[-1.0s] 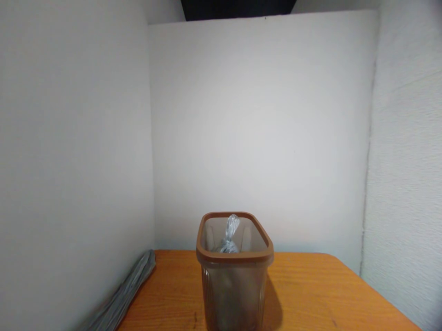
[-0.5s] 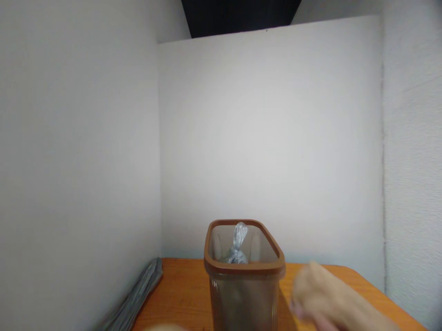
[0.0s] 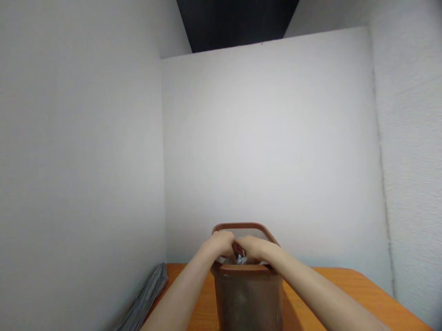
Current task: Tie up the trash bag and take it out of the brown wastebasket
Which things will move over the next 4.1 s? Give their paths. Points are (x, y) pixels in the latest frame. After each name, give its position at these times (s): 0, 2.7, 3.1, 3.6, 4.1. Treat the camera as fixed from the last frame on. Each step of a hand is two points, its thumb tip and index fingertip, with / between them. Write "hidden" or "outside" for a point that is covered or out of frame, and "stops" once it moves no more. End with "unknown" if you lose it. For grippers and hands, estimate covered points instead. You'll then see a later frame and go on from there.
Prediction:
clear gray plastic bag with trash: (243, 272) (245, 265) (244, 254) (245, 266) (248, 260)
right hand: (248, 268)/(240, 260) (272, 261)/(270, 261) (286, 258)/(280, 260) (295, 285)/(280, 281) (274, 232)/(271, 234)

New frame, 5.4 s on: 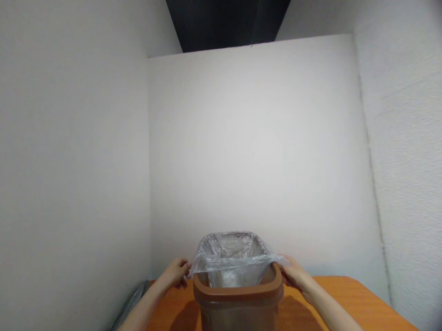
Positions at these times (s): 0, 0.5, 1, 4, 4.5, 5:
clear gray plastic bag with trash: hidden (235, 266) (233, 270) (238, 281) stops

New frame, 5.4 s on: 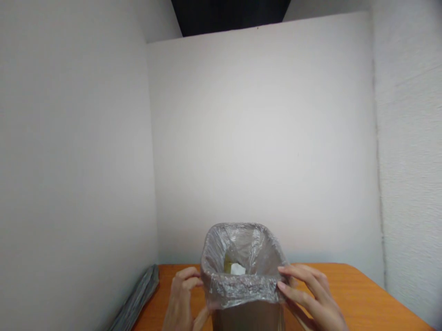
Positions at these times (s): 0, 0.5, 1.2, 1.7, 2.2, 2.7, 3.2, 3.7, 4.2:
clear gray plastic bag with trash: (243, 265) (242, 251) (242, 252) (240, 248) (243, 252) (241, 254) (240, 255) (241, 246) (248, 256)
left hand: (210, 300)/(203, 287) (208, 224)/(206, 227) (213, 228)/(211, 230) (207, 218)/(206, 218) (175, 223)/(181, 232) (181, 243)/(181, 243) (197, 249)/(211, 240) (206, 208)/(220, 210) (246, 228)/(239, 229)
right hand: (289, 295)/(279, 288) (270, 226)/(271, 230) (263, 224)/(267, 230) (266, 216)/(266, 218) (293, 226)/(295, 245) (300, 239)/(306, 250) (290, 256)/(275, 243) (286, 210)/(287, 222) (248, 220)/(249, 227)

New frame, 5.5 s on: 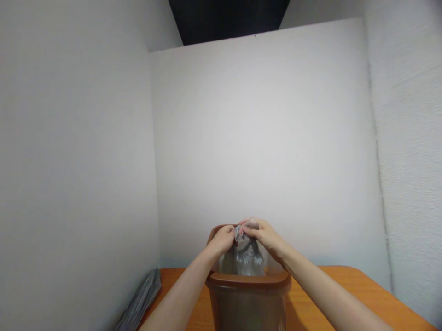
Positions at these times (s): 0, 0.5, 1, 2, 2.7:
clear gray plastic bag with trash: (247, 260) (242, 262) (238, 264) (236, 240) (362, 247)
left hand: (242, 228)/(240, 240) (235, 220)/(238, 235) unknown
right hand: (243, 230)/(240, 233) (250, 238)/(239, 242) (254, 238)/(236, 240) (236, 199)/(236, 197) (344, 204)/(339, 209)

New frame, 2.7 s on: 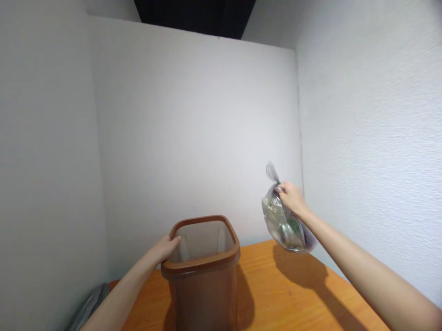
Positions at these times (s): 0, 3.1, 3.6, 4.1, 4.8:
brown translucent wastebasket: (203, 274) (203, 274) (206, 277) (213, 305) outside
clear gray plastic bag with trash: (287, 219) (291, 247) stops
white wiping cloth: hidden hidden hidden (303, 292) outside

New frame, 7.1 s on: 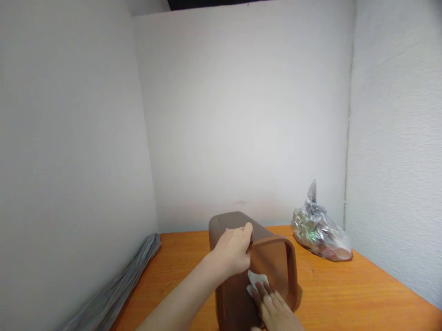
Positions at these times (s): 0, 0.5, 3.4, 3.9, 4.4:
brown translucent wastebasket: (253, 269) (250, 264) (244, 236) (223, 231) (244, 250)
white wiping cloth: (257, 284) (250, 283) hidden hidden (348, 289)
left hand: (246, 252)/(253, 242) (230, 300)/(204, 261) (204, 233)/(208, 203) (203, 233)/(202, 215) (208, 233)/(211, 219)
right hand: (257, 328)/(251, 292) (247, 317)/(242, 291) unknown

